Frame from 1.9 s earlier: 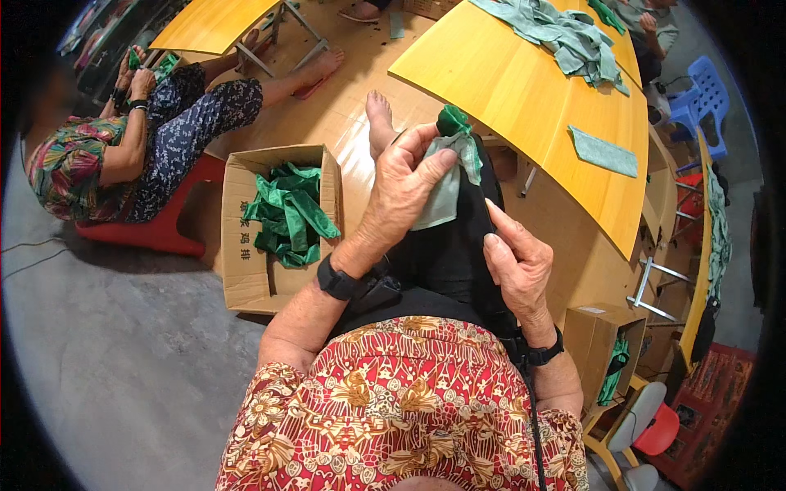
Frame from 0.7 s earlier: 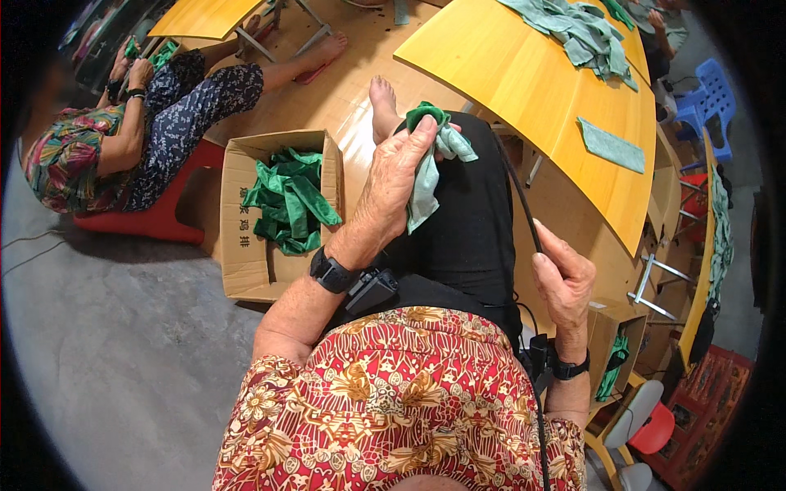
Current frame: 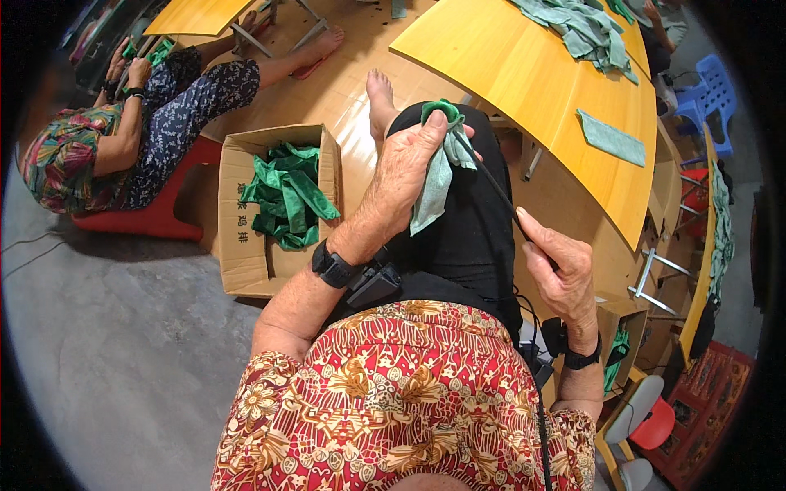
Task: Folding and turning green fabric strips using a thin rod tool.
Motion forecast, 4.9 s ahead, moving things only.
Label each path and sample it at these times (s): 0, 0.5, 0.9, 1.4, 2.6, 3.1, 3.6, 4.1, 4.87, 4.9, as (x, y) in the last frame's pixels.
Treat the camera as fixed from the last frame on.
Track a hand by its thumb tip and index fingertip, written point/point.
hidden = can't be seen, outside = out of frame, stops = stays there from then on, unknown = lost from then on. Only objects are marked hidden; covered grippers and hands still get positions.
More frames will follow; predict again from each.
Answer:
green velvet fabric strip with pale lining: (445, 153) (444, 138) (458, 155) (451, 122) (448, 163) (449, 164) (451, 176) (456, 164) stops
thin black rod: (499, 190) (496, 185) (485, 170) (477, 166) (475, 192) (475, 191) (471, 201) (477, 196) (477, 189) (479, 190)
left hand: (440, 110)/(471, 132) (471, 144)/(483, 163) (488, 194)/(476, 212) (459, 139)/(456, 116) (452, 138)/(451, 115) (439, 128)/(436, 93) (461, 153)/(464, 119) (433, 123)/(439, 117) (416, 120)/(419, 124) (416, 122)/(417, 126)
right hand: (531, 249)/(524, 212) (531, 235)/(518, 203) (505, 210)/(496, 174) (497, 224)/(492, 187) (491, 240)/(488, 205) (490, 237)/(488, 204) (484, 243)/(481, 211) (486, 240)/(486, 209) (488, 233)/(486, 198) (488, 232)/(488, 197)

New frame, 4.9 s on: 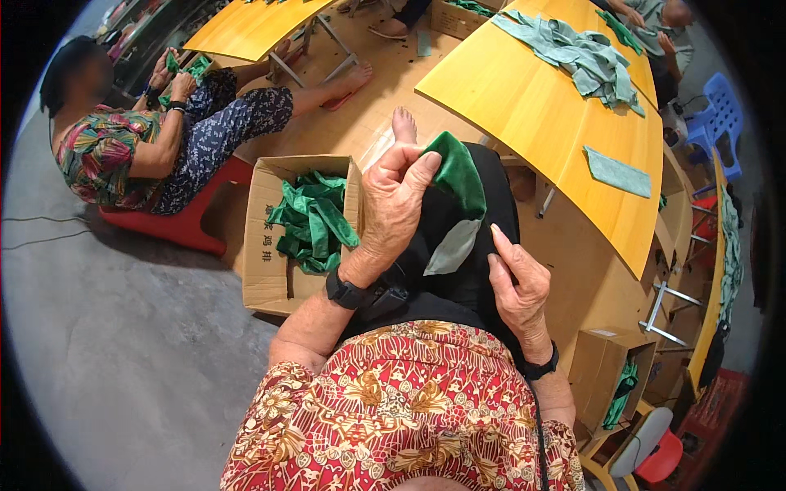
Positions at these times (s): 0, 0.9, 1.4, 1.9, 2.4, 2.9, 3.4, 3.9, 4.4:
green velvet fabric strip with pale lining: (468, 196) (458, 195) (460, 201) (435, 212) (442, 216) (437, 213) (444, 220) (437, 218) (436, 219)
thin black rod: (489, 221) (489, 222) (489, 225) (473, 236) (481, 241) stops
left hand: (436, 159)/(437, 163) (434, 160)/(433, 151) (443, 184)/(441, 183) (424, 175)/(430, 168) (427, 184)/(429, 164) (415, 179)/(419, 171) (425, 190)/(424, 181) (420, 183)/(431, 181) (417, 178)/(434, 181)
right hand: (496, 260)/(496, 228) (499, 257)/(495, 230) (497, 257)/(494, 229) (490, 261)/(480, 237) stops

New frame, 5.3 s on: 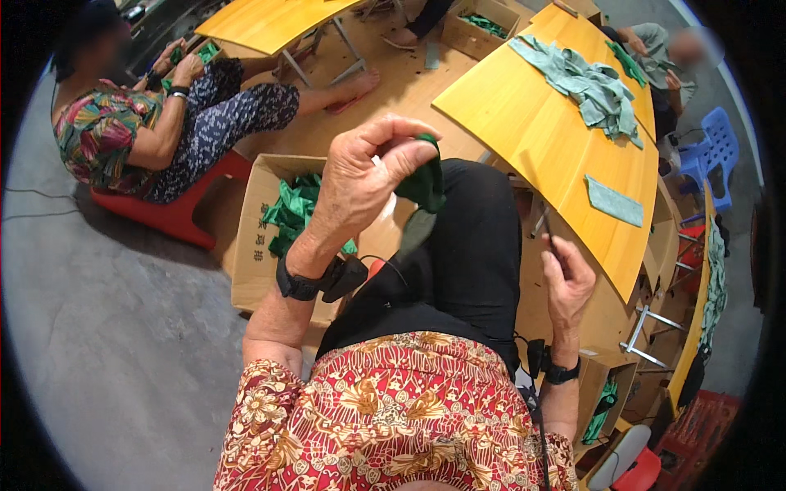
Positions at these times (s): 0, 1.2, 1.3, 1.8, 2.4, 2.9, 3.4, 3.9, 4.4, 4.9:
green velvet fabric strip with pale lining: (424, 190) (427, 215) (426, 226) (426, 254) (412, 266) (411, 260) (406, 260) (406, 249) (443, 239) (472, 223)
thin black rod: (547, 225) (467, 129) (459, 126) (462, 128) (508, 100) (527, 94) (527, 94) (529, 92) (528, 98) (469, 150)
left hand: (432, 151)/(432, 141) (423, 214)/(419, 213) (421, 232)/(416, 232) (421, 262)/(415, 260) (409, 264)/(402, 264) (409, 267)/(399, 267) (403, 266)/(393, 264) (406, 257)/(397, 256) (440, 248)/(429, 250) (474, 229)/(468, 219)
right hand: (545, 257)/(547, 239) (463, 194)/(462, 197) (464, 189)/(462, 186) (478, 200)/(473, 183) (530, 134)/(532, 134) (538, 129)/(540, 131) (540, 130)/(540, 130) (541, 127)/(541, 127) (540, 132)/(540, 131) (482, 224)/(474, 207)

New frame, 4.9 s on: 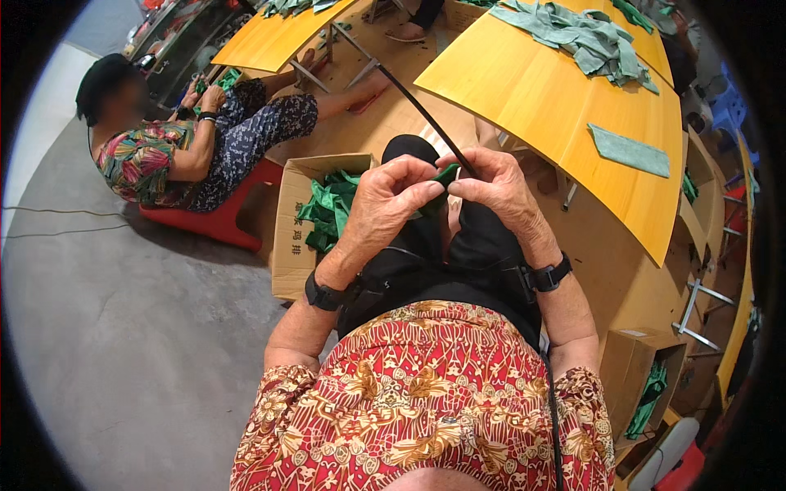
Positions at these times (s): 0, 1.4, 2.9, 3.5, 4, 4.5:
green velvet fabric strip with pale lining: (442, 184) (433, 196) (403, 179) (420, 192) (407, 189) (408, 194)
thin black rod: (426, 117) (475, 73) (422, 107) (435, 108) (438, 111) (422, 111)
left hand: (439, 189)/(436, 181) (429, 198)/(434, 190) (391, 177)/(395, 167) (406, 190)/(410, 186) (403, 190)/(395, 191) (403, 191)/(401, 185)
right hand: (453, 184)/(446, 170) (457, 135)/(458, 135) (416, 180)/(413, 175) (426, 175)/(429, 180) (416, 188)/(421, 191) (418, 181)/(424, 184)

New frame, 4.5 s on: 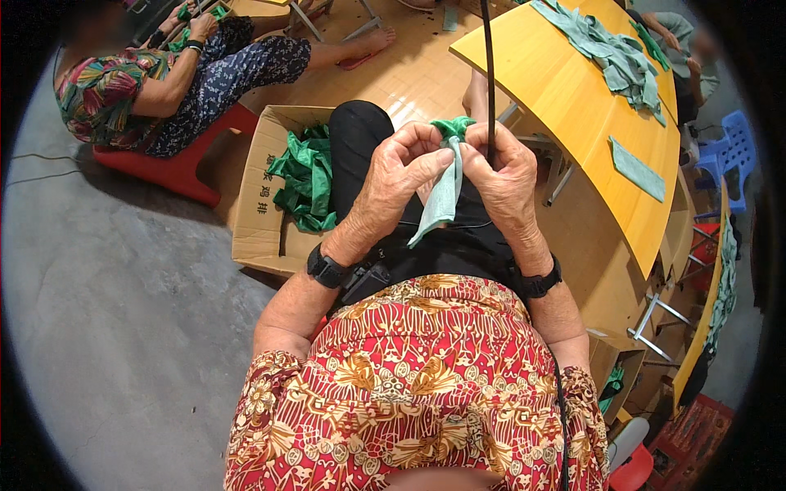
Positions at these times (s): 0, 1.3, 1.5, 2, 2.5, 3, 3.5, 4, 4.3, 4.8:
green velvet fabric strip with pale lining: (450, 160) (443, 165) (429, 150) (435, 156) (434, 151) (430, 146) (426, 156) (426, 145) (410, 148) (415, 157)
thin black rod: (490, 74) (478, 68) (458, 82) (466, 74) (496, 75) (453, 79) (436, 86) (421, 92) (404, 109) (406, 105)
left hand: (447, 155)/(442, 148) (439, 158)/(428, 148) (434, 150)/(419, 137) (430, 154)/(429, 137) (438, 151)/(423, 148) (427, 144)/(423, 140) (432, 154)/(419, 152) (411, 140)/(417, 133) (387, 134)/(410, 137) (410, 156)/(414, 148)
right hand: (465, 147)/(470, 153) (455, 143)/(455, 150) (443, 164)/(451, 166) (449, 150)/(454, 152) (454, 150)/(459, 146) (449, 154)/(452, 142) (445, 158)/(450, 141) (437, 160)/(444, 144) (433, 165)/(440, 151) (435, 165)/(443, 150)

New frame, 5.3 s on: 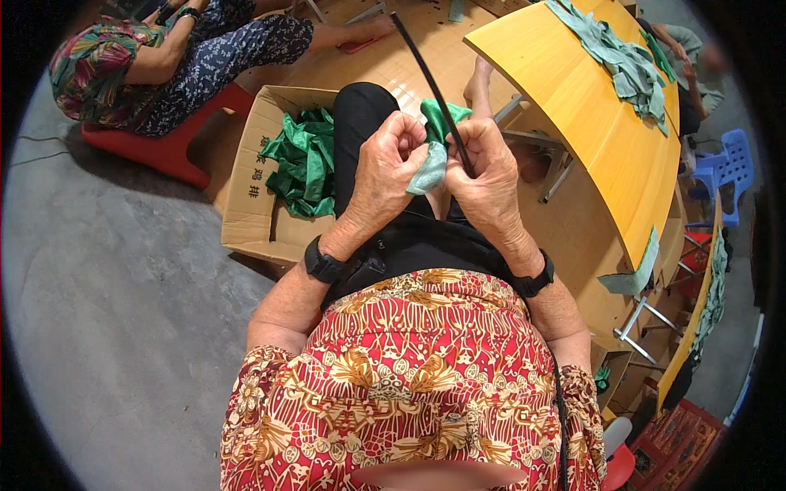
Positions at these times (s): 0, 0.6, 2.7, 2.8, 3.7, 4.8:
thin black rod: (435, 90) (447, 78) (441, 76) (442, 76) (437, 82) (464, 63)
right hand: (447, 160)/(455, 141) (450, 154)/(455, 133) (443, 148)/(445, 143) (444, 147)/(446, 142) (458, 153)/(456, 144) (443, 128)/(437, 132)

